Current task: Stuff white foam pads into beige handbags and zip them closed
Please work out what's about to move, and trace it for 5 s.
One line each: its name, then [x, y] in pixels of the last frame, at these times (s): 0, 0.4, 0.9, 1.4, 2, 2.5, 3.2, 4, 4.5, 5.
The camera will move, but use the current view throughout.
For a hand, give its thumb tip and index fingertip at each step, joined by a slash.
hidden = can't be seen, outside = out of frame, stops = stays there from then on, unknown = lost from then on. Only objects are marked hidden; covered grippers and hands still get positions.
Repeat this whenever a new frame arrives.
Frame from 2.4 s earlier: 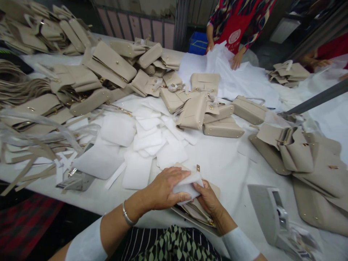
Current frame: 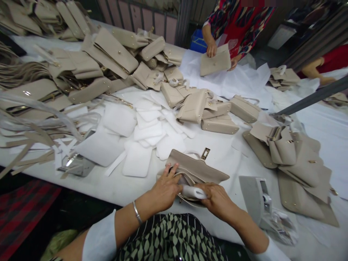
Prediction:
folded white foam pad: [193, 192] [187, 188] [190, 186] [193, 186] [189, 185] [188, 190] [186, 187] [181, 190] [181, 191] [181, 185]
beige flap handbag: [195, 178] [195, 178] [194, 178] [196, 175] [195, 177] [196, 180] [197, 180] [196, 182] stops
left hand: [176, 190]/[181, 190] [178, 191]/[180, 191] [179, 193]/[182, 190] [179, 190]/[181, 190] [178, 194]/[182, 193] [180, 196]/[183, 194] [179, 194]/[182, 189] [175, 178]/[174, 170] [178, 173]/[179, 172] [177, 170]/[178, 168]
right hand: [203, 196]/[195, 193] [192, 189]/[191, 188] [198, 192]/[194, 183] [203, 192]/[199, 195] [186, 188]/[195, 193] [187, 200]/[189, 201] [186, 194]/[189, 197] [187, 203]/[181, 197] [186, 202]/[180, 201] [188, 198]/[180, 192]

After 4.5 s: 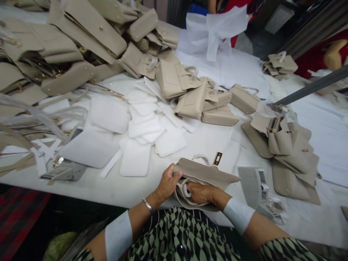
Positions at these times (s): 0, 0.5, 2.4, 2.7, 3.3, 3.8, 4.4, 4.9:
folded white foam pad: [186, 190] [187, 186] [200, 183] [196, 181] [188, 178] stops
beige flap handbag: [202, 183] [203, 181] [200, 173] [198, 172] [198, 174] [199, 175] [200, 178] [202, 172]
coiled wrapped strap with gold clasp: hidden hidden [253, 152] [253, 152] [253, 152] [253, 152] [252, 152] [263, 152]
left hand: [182, 172]/[182, 171] [181, 168]/[181, 166] [196, 182]/[194, 187] [199, 189]/[201, 185] [205, 191]/[211, 191] [214, 195]/[216, 197] [212, 198]/[217, 201] [214, 188]/[216, 190]
right hand: [191, 199]/[185, 198] [194, 196]/[184, 191] [209, 195]/[201, 188] [212, 190]/[209, 186] [225, 194]/[220, 188] [223, 196]/[219, 195] [251, 162]/[250, 159] [263, 157]/[265, 157]

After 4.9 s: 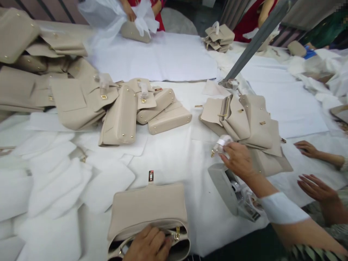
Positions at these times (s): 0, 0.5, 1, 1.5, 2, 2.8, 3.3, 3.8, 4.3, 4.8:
beige flap handbag: [148, 221] [151, 214] [144, 229] [139, 234] [136, 235] [109, 256] [99, 258] [94, 257] [86, 259] [90, 250]
coiled wrapped strap with gold clasp: [222, 144] [288, 143] [288, 143] hidden hidden hidden hidden hidden hidden hidden
left hand: [165, 242]/[171, 241] [168, 231]/[170, 232] [184, 234]/[174, 227] [181, 240]/[179, 226] [177, 228]/[173, 222] [125, 233]/[123, 231] [93, 233]/[94, 233] [82, 260]/outside outside [82, 260]/[75, 249]
right hand: [222, 154]/[225, 151] [220, 180]/[214, 174] [193, 233]/[184, 214] [187, 236]/[182, 209] [177, 223]/[179, 209] [153, 250]/[159, 250] [148, 249]/[149, 248] [120, 259]/[113, 247] [102, 245]/[103, 244] [105, 246]/[105, 246]

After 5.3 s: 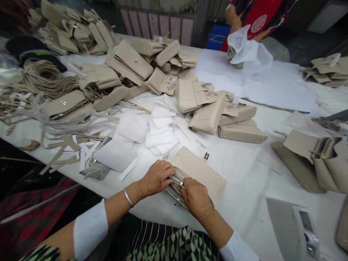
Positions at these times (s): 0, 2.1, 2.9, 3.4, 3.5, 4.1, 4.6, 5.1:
beige flap handbag: [193, 181] hidden [305, 120] stops
beige flap handbag: [207, 116] [207, 116] [207, 116] [210, 116] [211, 117] [221, 184] [220, 191] [207, 186]

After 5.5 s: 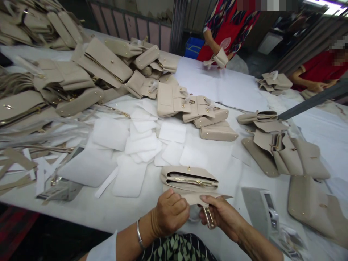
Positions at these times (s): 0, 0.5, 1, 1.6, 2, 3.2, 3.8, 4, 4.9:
beige flap handbag: [190, 186] [203, 191] [195, 198] [190, 197] [191, 198] [194, 199] [190, 199] [192, 197] [194, 197]
left hand: [188, 207]/[189, 210] [193, 210]/[198, 207] [178, 178]/[177, 176] [173, 175]/[174, 162] [173, 175]/[174, 164] [173, 173]/[174, 168] [175, 173]/[175, 167] [168, 176]/[167, 168] [206, 253]/[206, 249]
right hand: [202, 194]/[200, 202] [226, 202]/[224, 203] [199, 183]/[202, 185] [185, 195]/[177, 193] [185, 203]/[187, 204] [206, 226]/[203, 227] [190, 222]/[192, 227] [197, 219]/[201, 223] [193, 200]/[194, 206]

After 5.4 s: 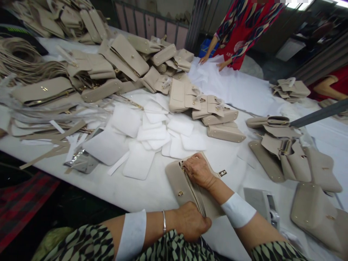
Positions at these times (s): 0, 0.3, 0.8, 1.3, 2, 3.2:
beige flap handbag: [193, 186] [193, 184] [194, 188] [199, 192] [199, 183] [200, 192]
white foam pad: [194, 142] [194, 142] [194, 142] [194, 142] [194, 134] [184, 170]
left hand: [200, 235]/[203, 228] [198, 196]/[197, 198] [179, 171]/[180, 173] [179, 180]/[177, 181] [188, 177]/[189, 174] [186, 165]/[187, 163]
right hand: [186, 166]/[187, 169] [191, 176]/[191, 179] [199, 199]/[203, 203] [221, 211]/[218, 214] [196, 144]/[194, 140] [191, 182]/[197, 172]

